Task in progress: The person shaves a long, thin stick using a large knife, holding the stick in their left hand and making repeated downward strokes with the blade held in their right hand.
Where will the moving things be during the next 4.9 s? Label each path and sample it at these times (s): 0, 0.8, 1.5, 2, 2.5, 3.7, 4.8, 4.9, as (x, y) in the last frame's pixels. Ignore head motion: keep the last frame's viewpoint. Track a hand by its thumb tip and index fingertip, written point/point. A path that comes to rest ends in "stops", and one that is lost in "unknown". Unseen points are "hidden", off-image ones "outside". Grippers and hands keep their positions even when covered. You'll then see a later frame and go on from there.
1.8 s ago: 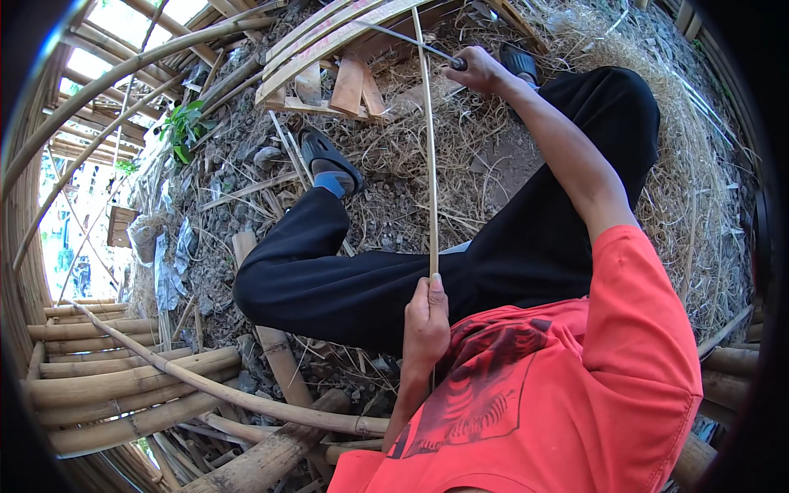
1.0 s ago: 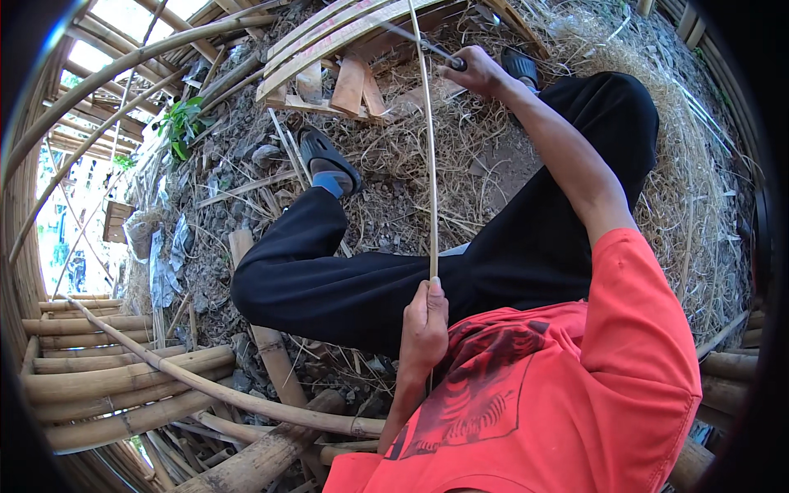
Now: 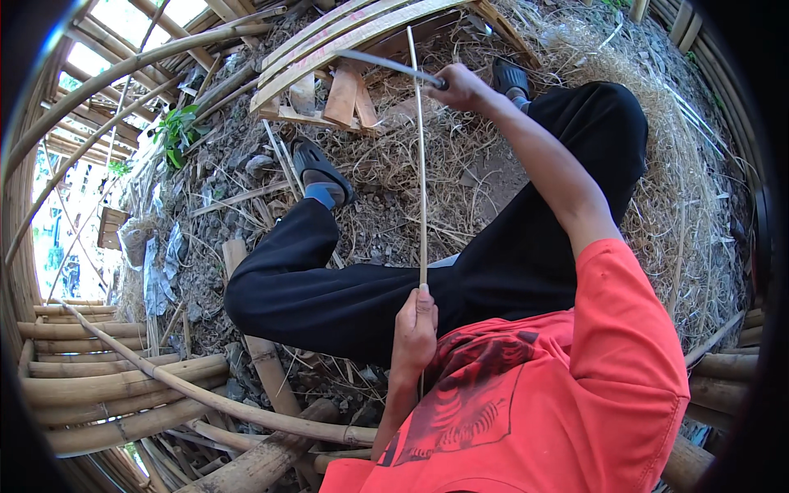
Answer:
long thin bamboo stick: (423, 207) (359, 224) (369, 219) (371, 224) (376, 224) (385, 223) (407, 210) (411, 209)
large knife with dark handle: (409, 70) (367, 254) (368, 247) (360, 182) (368, 262) (378, 109) (399, 70) (402, 56)
left hand: (423, 286)/(430, 307) (365, 280)/(391, 287) (379, 280)/(397, 296) (378, 284)/(398, 301) (382, 282)/(399, 300) (391, 286)/(407, 304) (406, 287)/(423, 313) (408, 286)/(425, 311)
right hand: (429, 88)/(442, 89) (420, 231)/(424, 222) (415, 224)/(417, 214) (408, 176)/(417, 172) (420, 240)/(422, 235) (416, 110)/(429, 108) (434, 89)/(446, 92) (436, 77)/(450, 81)

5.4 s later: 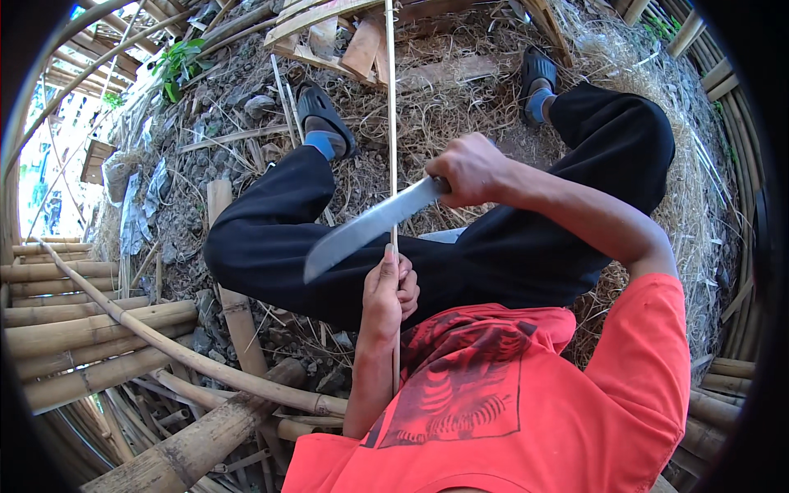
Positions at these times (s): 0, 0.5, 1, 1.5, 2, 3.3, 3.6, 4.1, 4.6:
long thin bamboo stick: (393, 175) (416, 179) (422, 169) (426, 167) (412, 166) stops
large knife with dark handle: (394, 210) (421, 42) (441, 3) outside (457, 25) (457, 3) (427, 17) (432, 27) (432, 38)
left hand: (385, 245)/(403, 274) (404, 254)/(420, 283) (407, 255)/(422, 284) (417, 250)/(423, 272) (410, 249)/(415, 271) (406, 250)/(421, 272) stops
right hand: (445, 186)/(447, 182) (456, 60)/(472, 65) (475, 23)/(490, 21) outside/(517, 8) (467, 48)/(477, 57) outside/(459, 22) (442, 13)/(461, 42) (441, 24)/(461, 53) (447, 34)/(468, 65)

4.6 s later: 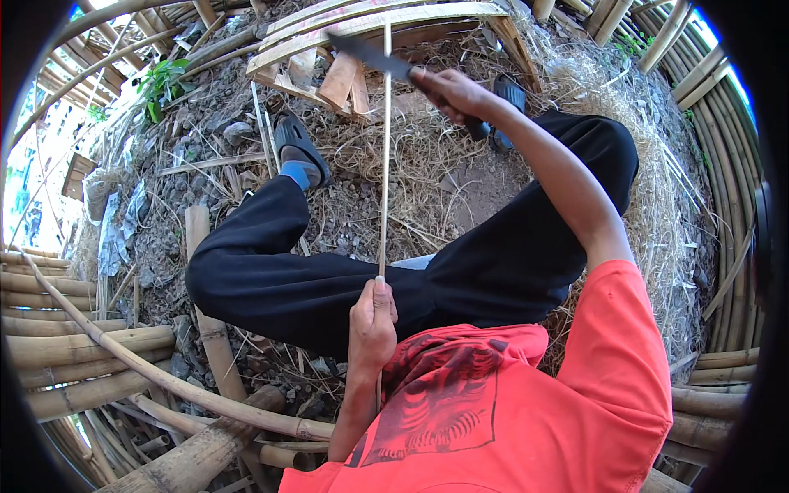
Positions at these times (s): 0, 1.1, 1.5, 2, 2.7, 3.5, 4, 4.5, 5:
long thin bamboo stick: (385, 201) (378, 202) (380, 202) (384, 206) (403, 211) (366, 208) (379, 208) (367, 208) (371, 206)
large knife with dark handle: (404, 71) (401, 51) (397, 58) (408, 65) (430, 40) (355, 166) (391, 73) (362, 139) (374, 107)
left hand: (377, 277)/(391, 301) (372, 276)/(385, 297) (376, 275)/(387, 298) (381, 280)/(389, 297) (395, 281)/(401, 305) (365, 273)/(377, 295) (379, 274)/(385, 292) (367, 272)/(379, 293) (370, 273)/(381, 291)
right hand: (419, 67)/(437, 97) (409, 55)/(415, 87) (403, 59)/(415, 90) (417, 60)/(430, 95) (428, 30)/(431, 55) (376, 163)/(378, 170) (401, 73)/(406, 98) (382, 139)/(391, 158) (384, 111)/(385, 121)

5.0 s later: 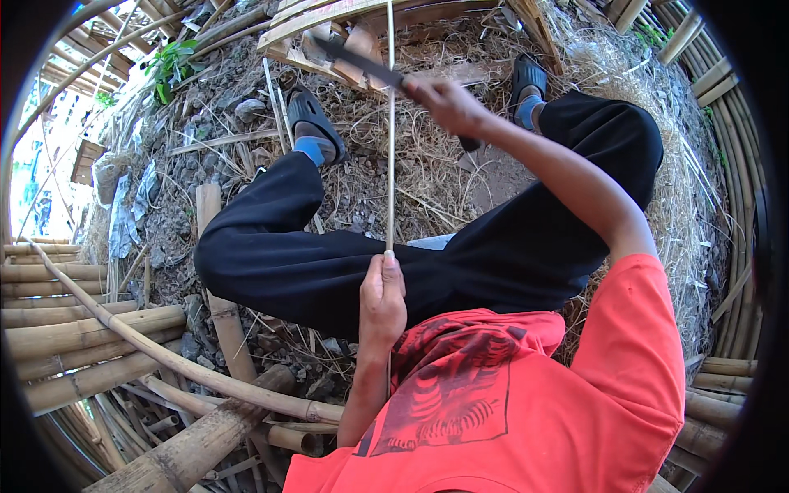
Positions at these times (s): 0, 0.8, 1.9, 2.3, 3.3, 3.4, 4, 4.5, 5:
long thin bamboo stick: (391, 182) (384, 182) (391, 160) (391, 180) (420, 173) (436, 174) (420, 165) (378, 171) (377, 173)
large knife with dark handle: (394, 80) (381, 111) (391, 177) (400, 92) (455, 18) (475, 3) outside (378, 242) (389, 217)
left hand: (388, 252)/(399, 272) (390, 251)/(394, 268) (399, 253)/(395, 246) (397, 258)/(393, 251) (417, 263)/(413, 255) (430, 264)/(425, 256) (419, 259)/(410, 251) (380, 253)/(388, 248) (380, 253)/(384, 245)
right hand: (405, 85)/(405, 95) (404, 111)/(405, 119) (428, 159)/(425, 150) (442, 94)/(444, 101) (465, 34)/(472, 38) (487, 24)/(499, 31) (475, 20)/(481, 26) (422, 223)/(417, 210) (427, 195)/(421, 177)

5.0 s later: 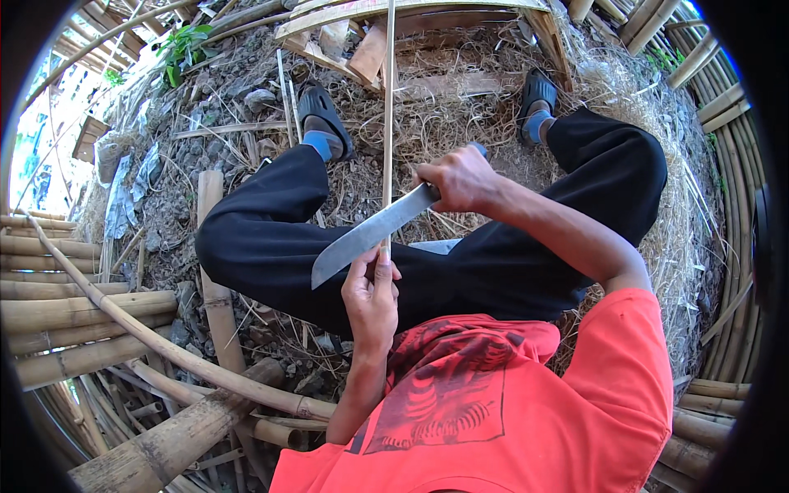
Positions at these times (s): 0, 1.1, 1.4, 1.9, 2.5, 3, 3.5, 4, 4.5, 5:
long thin bamboo stick: (388, 173) (434, 181) (428, 173) (440, 171) (437, 172) (456, 178) (491, 188) (393, 177) (397, 178) (357, 169)
large knife with dark handle: (394, 217) (470, 30) (448, 46) (455, 52) (452, 57) (480, 14) outside (435, 23) (417, 68) (462, 117)
left hand: (385, 251)/(389, 244) (417, 261)/(422, 258) (414, 261)/(419, 259) (421, 263)/(424, 259) (422, 266)/(420, 259) (434, 271)/(432, 263) (452, 282)/(453, 273) (391, 250)/(387, 241) (395, 252)/(391, 241) (367, 248)/(363, 237)
right hand: (434, 198)/(429, 180) (477, 54)/(491, 64) (465, 65)/(474, 66) (470, 72)/(472, 67) (469, 65)/(467, 59) (490, 30)/(501, 34) (505, 15)/(516, 21) (435, 56)/(446, 56) (432, 92)/(441, 99) (481, 135)/(494, 131)

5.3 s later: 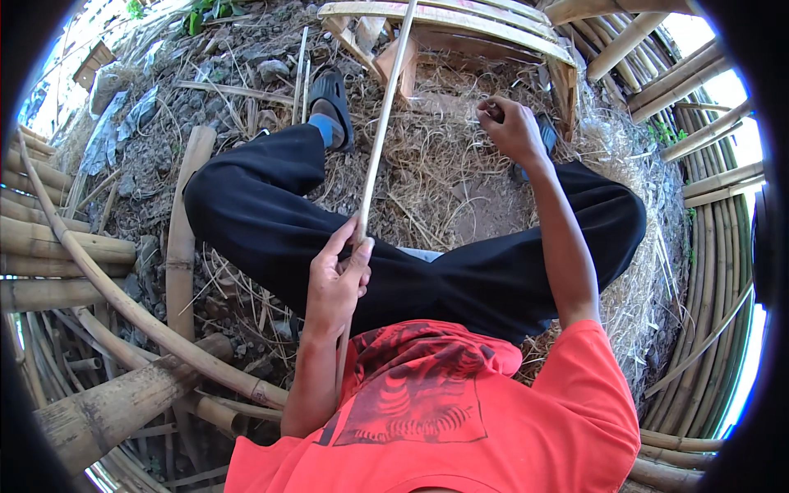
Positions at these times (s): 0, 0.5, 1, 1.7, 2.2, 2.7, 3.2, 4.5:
long thin bamboo stick: (374, 166) (367, 171) (385, 171) (390, 177) (388, 177) (403, 179) (408, 181) (454, 178)
large knife with dark handle: (489, 108) (452, 99) (349, 222) (362, 222) (370, 211) (424, 119) (413, 133) (497, 84)
left hand: (372, 243)/(361, 217) (362, 235)/(363, 217) (376, 239)/(381, 227) (380, 244)/(374, 229) (377, 243)/(370, 224) (390, 249)/(384, 225) (392, 253)/(387, 230) (420, 271)/(418, 247)
right hand: (482, 110)/(484, 105) (479, 136)/(481, 132) (401, 228)/(413, 219) (412, 217)/(411, 201) (416, 205)/(419, 191) (468, 135)/(468, 137) (458, 145)/(461, 146) (523, 102)/(529, 103)

